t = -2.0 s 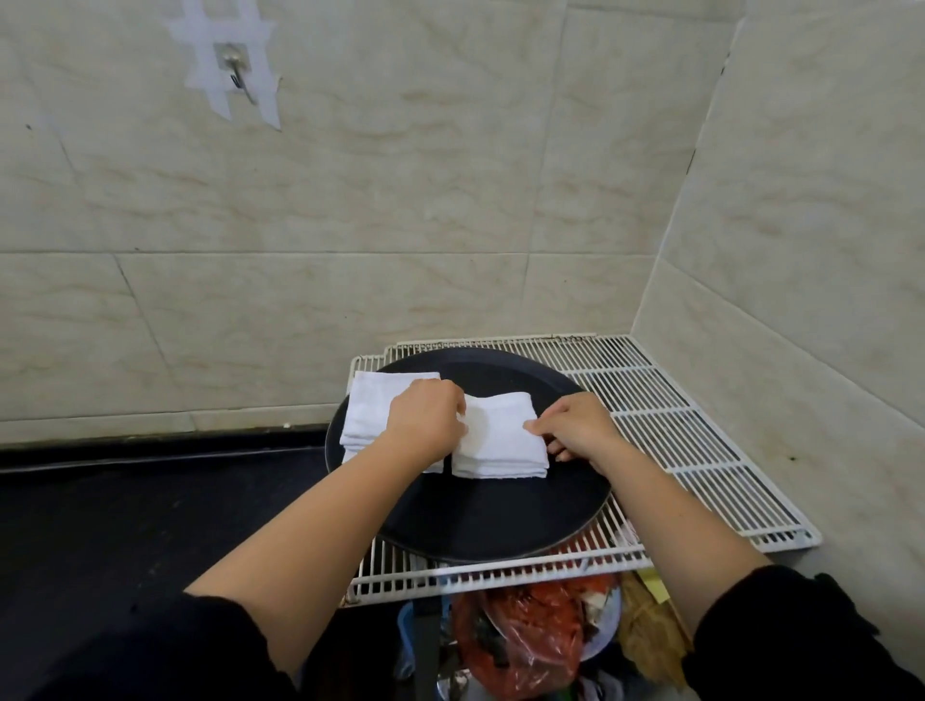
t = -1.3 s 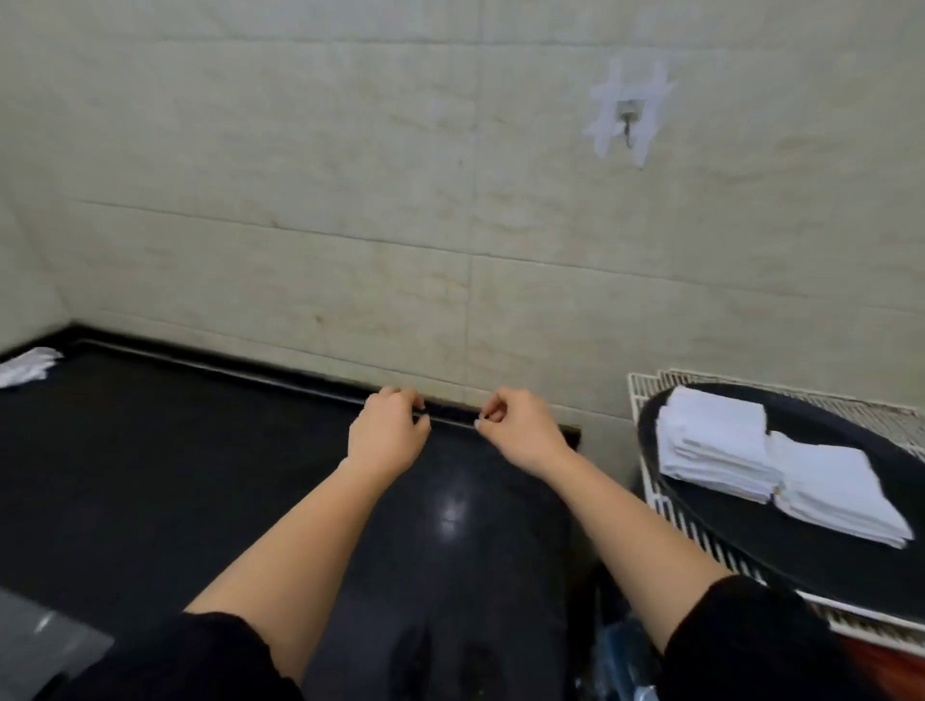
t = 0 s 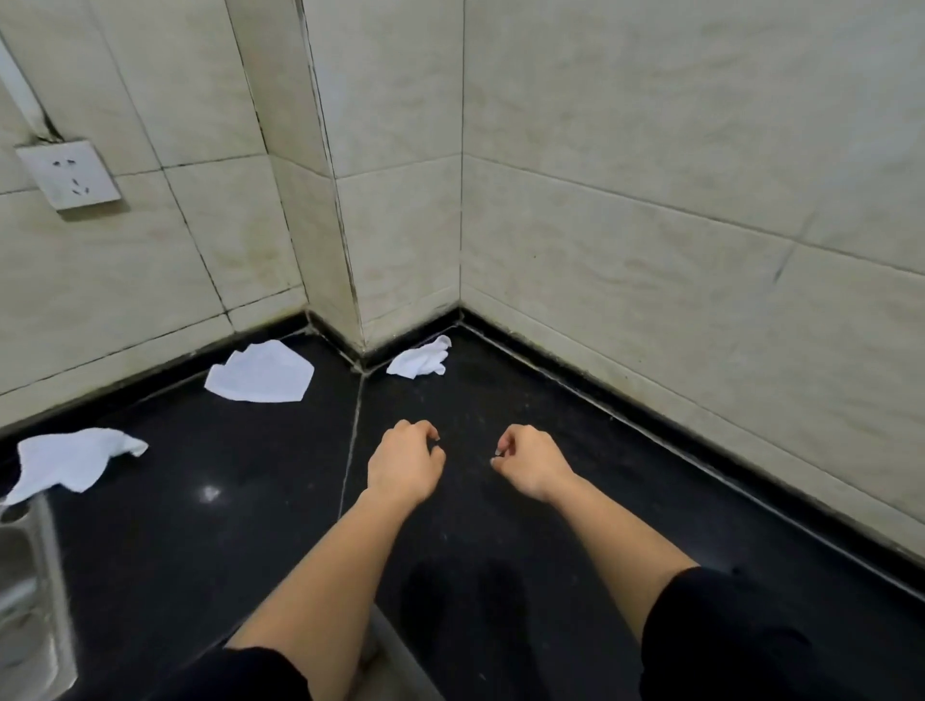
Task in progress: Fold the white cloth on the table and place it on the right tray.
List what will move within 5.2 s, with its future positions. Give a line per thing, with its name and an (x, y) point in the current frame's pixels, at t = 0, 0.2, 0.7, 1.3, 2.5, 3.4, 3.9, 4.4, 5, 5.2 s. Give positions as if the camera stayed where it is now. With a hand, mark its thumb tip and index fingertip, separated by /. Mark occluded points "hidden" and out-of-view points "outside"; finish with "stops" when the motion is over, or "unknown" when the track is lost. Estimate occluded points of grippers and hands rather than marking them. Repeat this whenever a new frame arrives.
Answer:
white square cloth: (419, 360) (419, 360) (419, 360) (420, 357) (480, 522) (482, 502) (484, 495) (488, 495) stops
left hand: (436, 440)/(434, 431) (406, 402)/(408, 397) (404, 365)/(388, 365) (397, 317)/(397, 320) (438, 444)/(437, 445) (419, 518)/(414, 496) (417, 498)/(437, 502) (435, 480)/(435, 481) (442, 462)/(440, 464) (439, 453)/(438, 458)
right hand: (492, 460)/(499, 456) (462, 415)/(466, 413) (427, 371)/(435, 355) (437, 345)/(444, 351) (547, 484)/(547, 487) (515, 537)/(527, 544) (554, 523)/(537, 528) (547, 501)/(544, 505) (549, 482)/(551, 489) (544, 464)/(544, 472)

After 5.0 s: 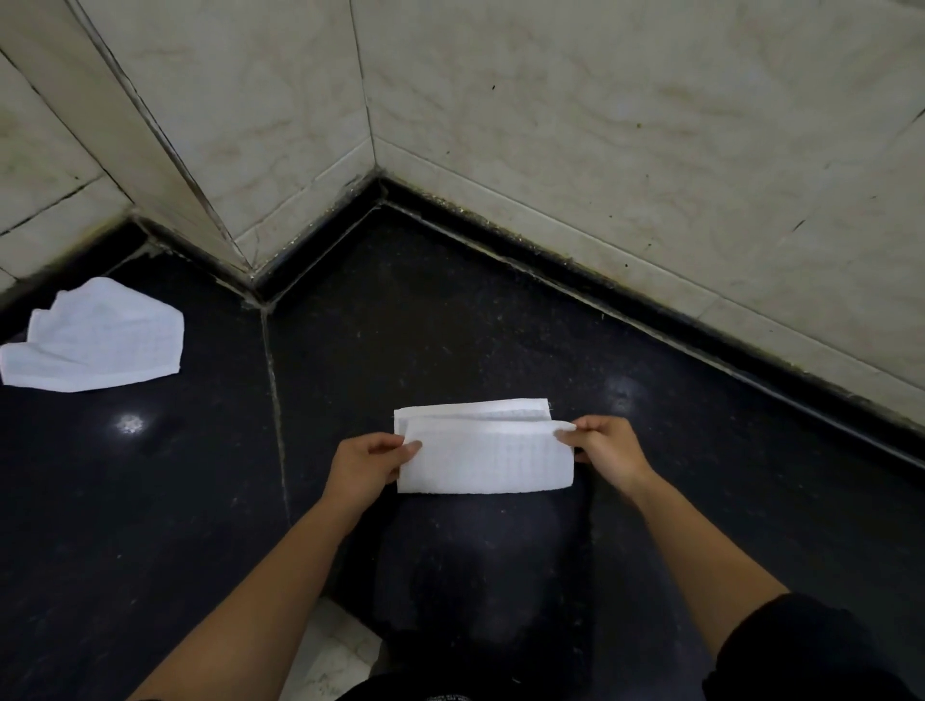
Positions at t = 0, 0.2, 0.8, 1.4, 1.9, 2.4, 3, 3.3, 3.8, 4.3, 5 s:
white square cloth: (483, 449) (480, 443) (475, 437) (474, 440) (473, 441) (428, 436) (432, 443) (429, 447) (471, 450) (769, 665) hidden
left hand: (417, 444)/(415, 444) (409, 428)/(409, 432) (403, 419)/(390, 423) (414, 456)/(402, 452) (414, 472)/(401, 452) (388, 464)/(404, 455) (408, 458)/(392, 457) (401, 475)/(390, 461) (458, 436)/(476, 452) (712, 613)/(706, 573) unknown
right hand: (559, 436)/(565, 446) (546, 409)/(550, 422) (536, 397)/(550, 409) (536, 448)/(570, 450) (538, 445)/(549, 448) (421, 455)/(433, 448) (479, 438)/(475, 434) (455, 453)/(464, 454) (496, 439)/(482, 426) (822, 691)/(804, 671) unknown

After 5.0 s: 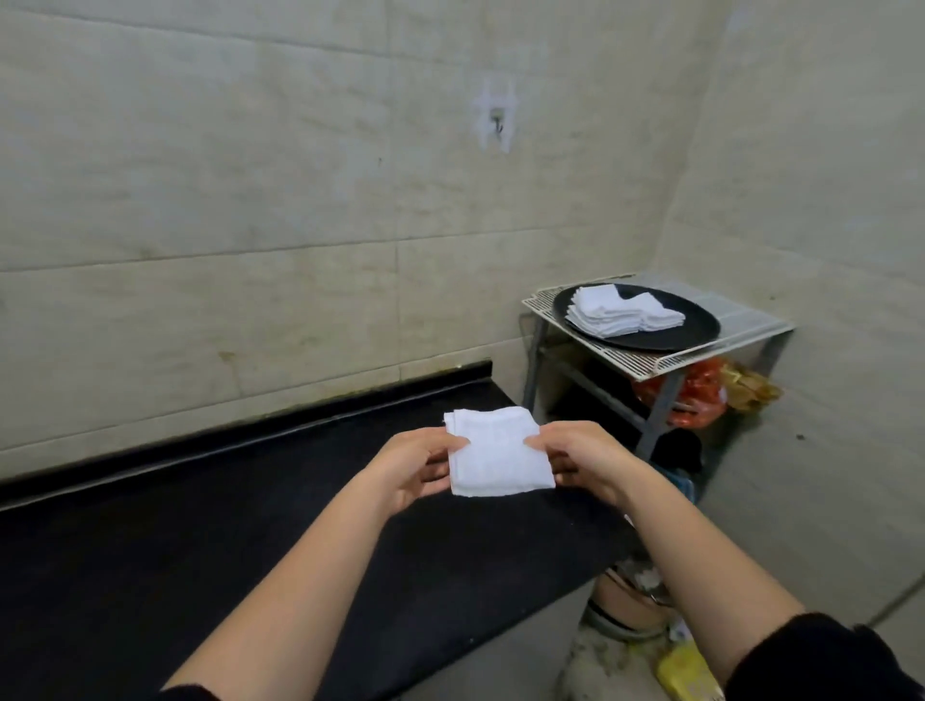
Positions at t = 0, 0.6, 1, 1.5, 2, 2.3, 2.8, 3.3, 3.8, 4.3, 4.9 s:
white square cloth: (497, 452) (659, 313) (688, 269) (666, 291) (674, 292) (674, 292) hidden hidden hidden hidden hidden
left hand: (467, 446)/(469, 435) (631, 310)/(627, 304) (658, 273)/(652, 268) (632, 289)/(628, 278) (640, 283)/(635, 286) (592, 285)/(584, 285) (378, 480)/(365, 481) outside outside unknown
right hand: (527, 444)/(521, 447) (671, 313)/(669, 314) (689, 275)/(692, 274) (669, 296)/(665, 298) (669, 285)/(670, 283) (615, 289)/(611, 287) (428, 449)/(421, 439) outside/(28, 689) outside outside outside

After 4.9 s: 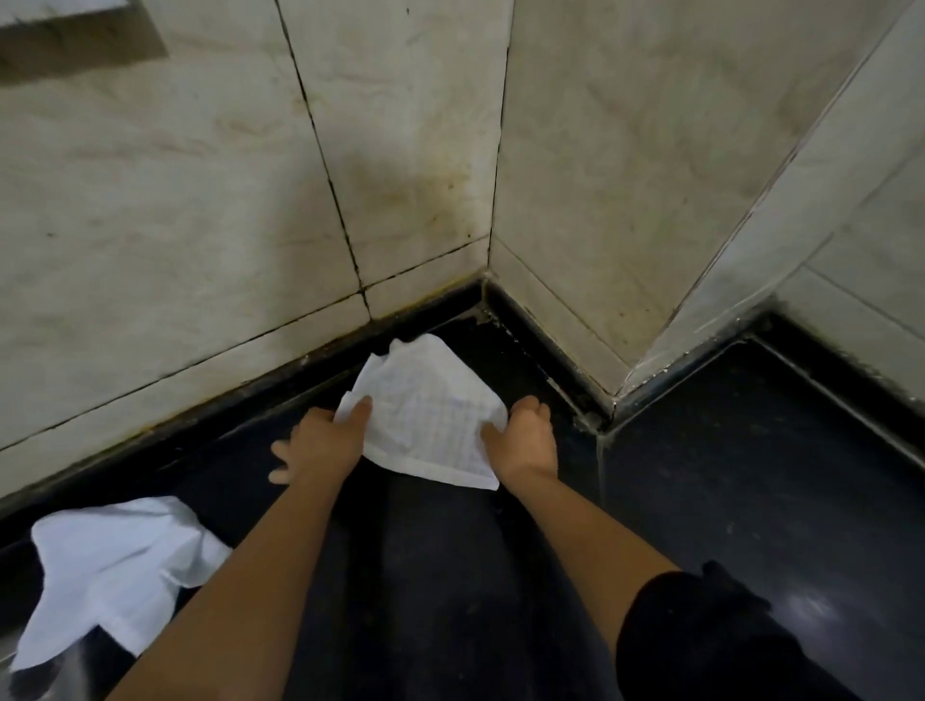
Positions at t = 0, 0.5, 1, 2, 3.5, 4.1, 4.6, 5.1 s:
white square cloth: (426, 413) (500, 457) outside outside outside outside outside outside
left hand: (364, 397)/(341, 421) (424, 435)/(431, 437) outside outside outside outside outside outside
right hand: (489, 421)/(513, 408) (573, 438)/(568, 432) outside outside outside outside outside outside

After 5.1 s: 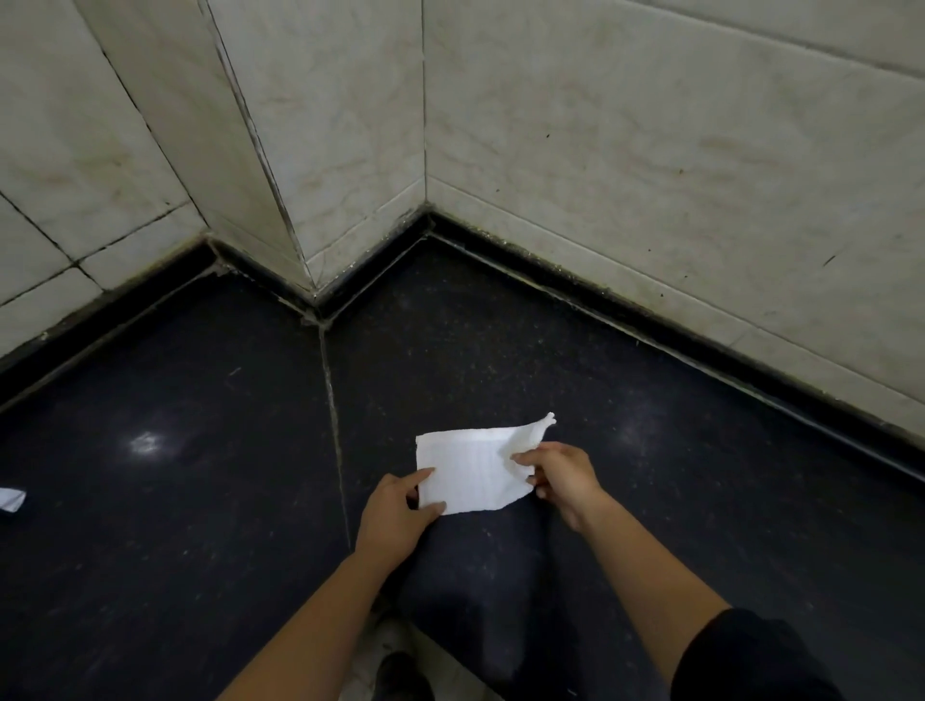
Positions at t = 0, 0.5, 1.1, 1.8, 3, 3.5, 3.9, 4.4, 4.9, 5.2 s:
white square cloth: (476, 467) (449, 460) (452, 467) (445, 465) (922, 674) outside hidden hidden hidden hidden
left hand: (443, 498)/(431, 461) (420, 494)/(426, 469) (427, 483)/(419, 469) (418, 501)/(410, 479) (842, 598)/(849, 584) outside outside unknown
right hand: (517, 462)/(516, 455) (441, 479)/(444, 470) (496, 467)/(478, 462) (467, 456)/(467, 454) outside outside unknown

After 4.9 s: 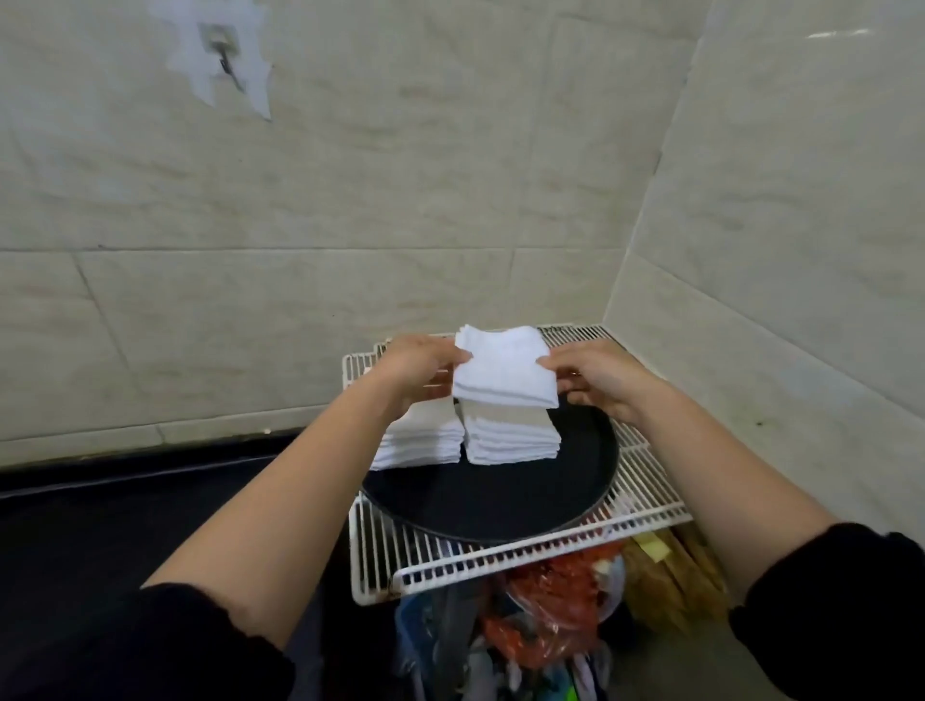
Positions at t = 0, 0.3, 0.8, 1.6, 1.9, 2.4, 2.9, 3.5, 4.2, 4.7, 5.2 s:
white square cloth: (504, 367) (530, 377) (519, 396) (518, 409) (518, 409) hidden hidden hidden hidden hidden hidden
left hand: (469, 360)/(469, 356) (490, 376)/(480, 366) (469, 399)/(479, 382) (424, 356)/(420, 342) (211, 428)/(208, 414) outside unknown
right hand: (538, 368)/(539, 363) (551, 380)/(550, 375) (541, 401)/(553, 392) (483, 362)/(474, 346) (296, 408)/(288, 391) outside unknown

